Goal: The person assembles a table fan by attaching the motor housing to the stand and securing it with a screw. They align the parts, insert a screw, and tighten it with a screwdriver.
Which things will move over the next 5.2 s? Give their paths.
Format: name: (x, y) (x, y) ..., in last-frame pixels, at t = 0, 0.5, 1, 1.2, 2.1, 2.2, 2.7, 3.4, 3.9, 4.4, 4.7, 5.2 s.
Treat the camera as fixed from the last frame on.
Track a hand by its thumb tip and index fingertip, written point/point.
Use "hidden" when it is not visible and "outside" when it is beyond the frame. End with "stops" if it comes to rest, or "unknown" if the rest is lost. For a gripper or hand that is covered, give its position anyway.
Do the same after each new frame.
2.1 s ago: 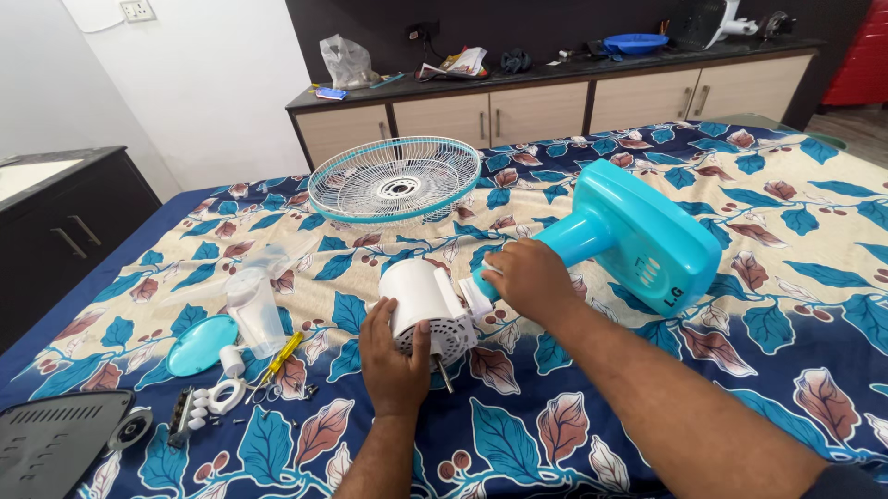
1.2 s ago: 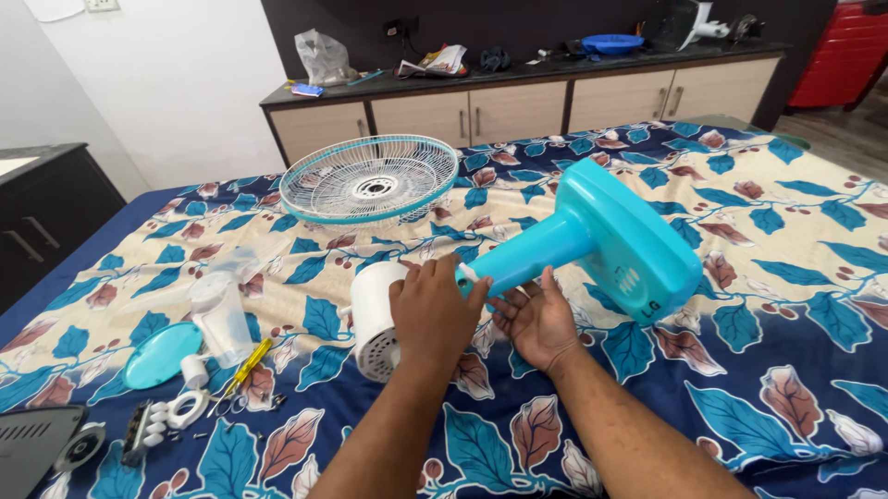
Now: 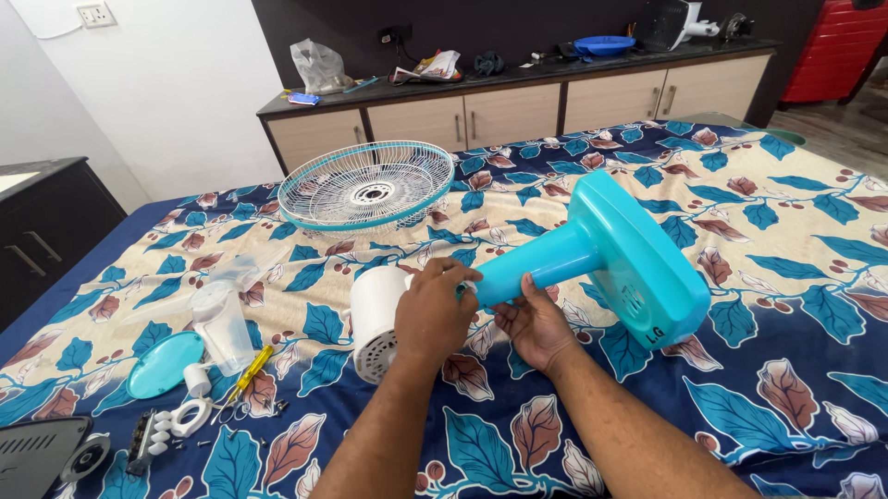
left hand: (469, 295)/(475, 277) (471, 289)/(462, 245) (455, 288)/(463, 248) (459, 286)/(474, 279) (465, 286)/(463, 267) (459, 292)/(479, 283) (463, 306)/(478, 286) (464, 313)/(493, 294) (456, 293)/(454, 294) (463, 296)/(483, 280) (468, 311)/(474, 300) (471, 325)/(479, 289)

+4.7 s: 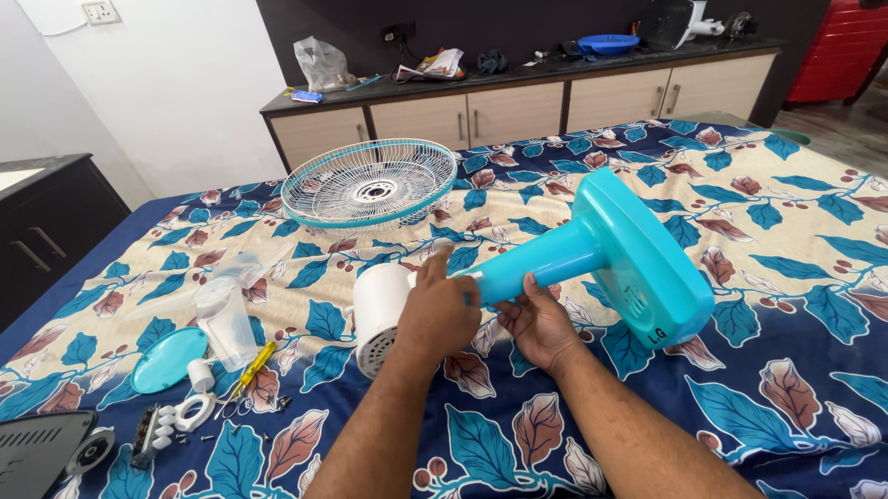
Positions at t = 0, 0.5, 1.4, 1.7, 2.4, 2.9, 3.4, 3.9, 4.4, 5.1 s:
white fan motor housing: (379, 317) (380, 317) (379, 316) (379, 316) (380, 315) (382, 315) (381, 316) (375, 315) (398, 316) (399, 317)
left hand: (471, 307)/(476, 297) (473, 322)/(482, 286) (474, 313)/(462, 288) (473, 323)/(480, 291) (472, 319)/(469, 297) (474, 324)/(472, 297) (473, 296)/(465, 272) (440, 286)/(425, 248) (375, 335)/(355, 310) (377, 333)/(355, 310)
right hand: (532, 272)/(511, 274) (533, 272)/(509, 276) (534, 273)/(512, 272) (534, 273)/(511, 273) (533, 272)/(512, 273) (533, 272)/(512, 273) (531, 272)/(509, 276) (529, 277)/(513, 277) (462, 321)/(490, 276) (463, 333)/(478, 312)

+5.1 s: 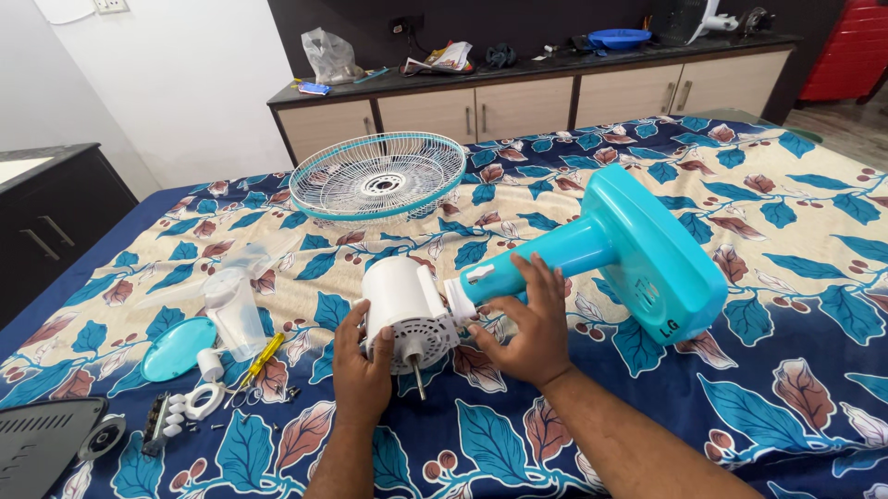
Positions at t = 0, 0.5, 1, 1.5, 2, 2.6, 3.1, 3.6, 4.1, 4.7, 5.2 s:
right hand: (473, 329)/(490, 309) (468, 339)/(495, 273) (477, 333)/(514, 267) (471, 346)/(494, 262) (479, 335)/(502, 291) (479, 336)/(507, 338) (473, 338)/(492, 322) (479, 330)/(508, 321) (482, 317)/(507, 325) (476, 281)/(468, 258) (483, 301)/(465, 266)

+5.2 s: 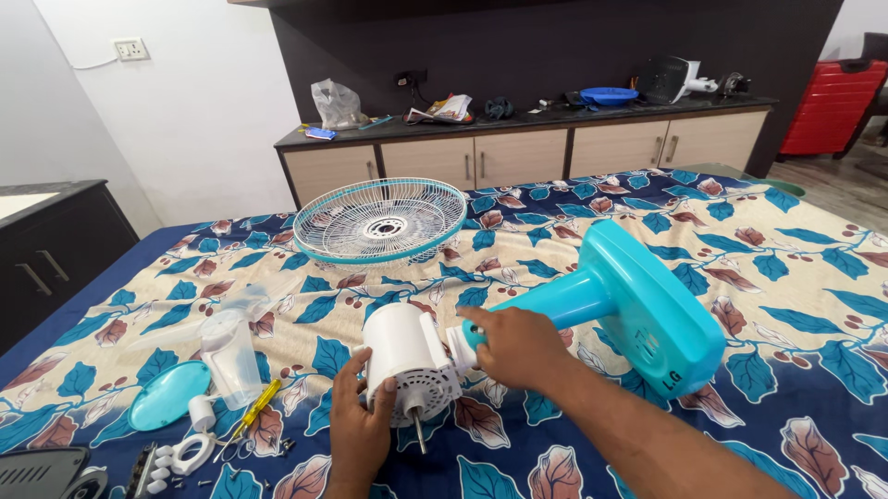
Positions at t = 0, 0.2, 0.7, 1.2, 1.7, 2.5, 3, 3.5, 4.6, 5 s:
left hand: (391, 377)/(366, 353) (392, 378)/(366, 353) (391, 378)/(368, 353) (390, 379)/(366, 354) (383, 376)/(362, 352) (473, 348)/(484, 311) (495, 354)/(481, 336) (489, 355)/(495, 313) (389, 356)/(372, 339) (364, 355)/(354, 352)
right hand: (487, 350)/(469, 314) (499, 328)/(474, 305) (473, 326)/(473, 309) (493, 366)/(505, 360) (740, 305)/(750, 294) (642, 392)/(653, 387) (644, 391)/(657, 384) (644, 391)/(655, 386) (739, 369)/(783, 313) (535, 378)/(545, 336)

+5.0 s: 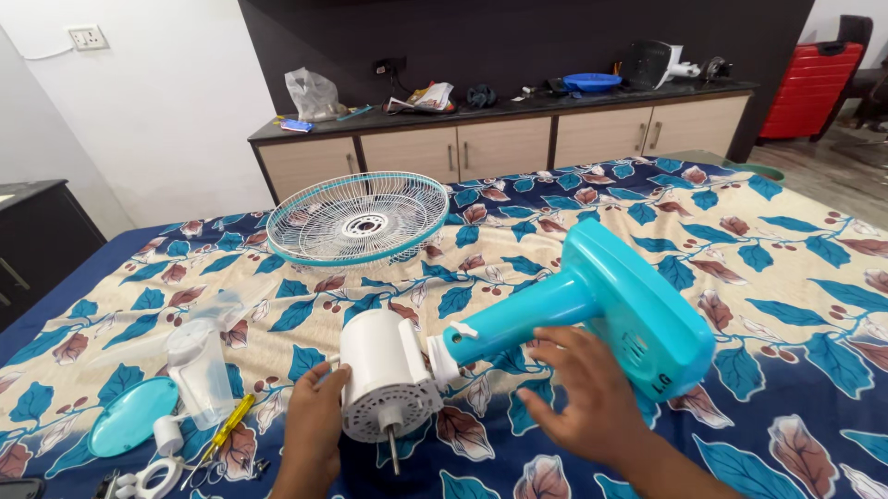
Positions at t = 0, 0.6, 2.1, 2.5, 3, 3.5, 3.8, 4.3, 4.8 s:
turquoise fan stand with base: (597, 298) (601, 287) (476, 207) (488, 225) stops
white fan motor housing: (387, 373) (391, 350) (397, 365) stops
white wing screw knob: (465, 330) (466, 313) (439, 292) (442, 290) (438, 296) (443, 289) (444, 278) (446, 282) (442, 288)
left hand: (344, 367)/(334, 363) (452, 345)/(438, 279) (451, 309)/(416, 315) (452, 312)/(417, 315) stops
right hand: (525, 394)/(536, 351) (467, 325)/(465, 304) (455, 273)/(469, 251) (439, 295)/(454, 270) (453, 297)/(438, 283) (450, 292)/(456, 268) (449, 287)/(436, 286) (454, 289)/(432, 284) (442, 297)/(445, 285)

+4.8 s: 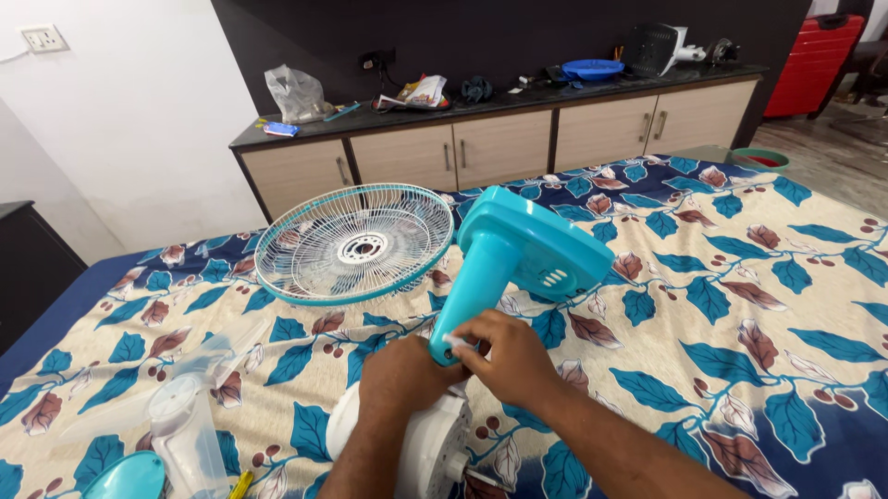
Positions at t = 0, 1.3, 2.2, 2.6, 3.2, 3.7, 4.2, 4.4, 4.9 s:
white fan motor housing: (412, 441) (414, 429) (415, 425) (415, 421) (418, 420) (415, 426) (415, 426) (417, 426) (412, 421)
left hand: (473, 372)/(433, 369) (464, 374)/(425, 369) (460, 366)/(444, 345) (461, 378)/(438, 356) (465, 373)/(446, 349) (461, 372)/(446, 350) (460, 374)/(443, 350) (461, 371)/(448, 344) (448, 361)/(443, 345)
right hand: (456, 353)/(458, 338) (453, 349)/(461, 326) (466, 348)/(457, 334) (467, 334)/(471, 370) (454, 348)/(456, 324) (455, 345)/(460, 314) (472, 348)/(467, 318) (460, 333)/(468, 308) (456, 346)/(455, 318)

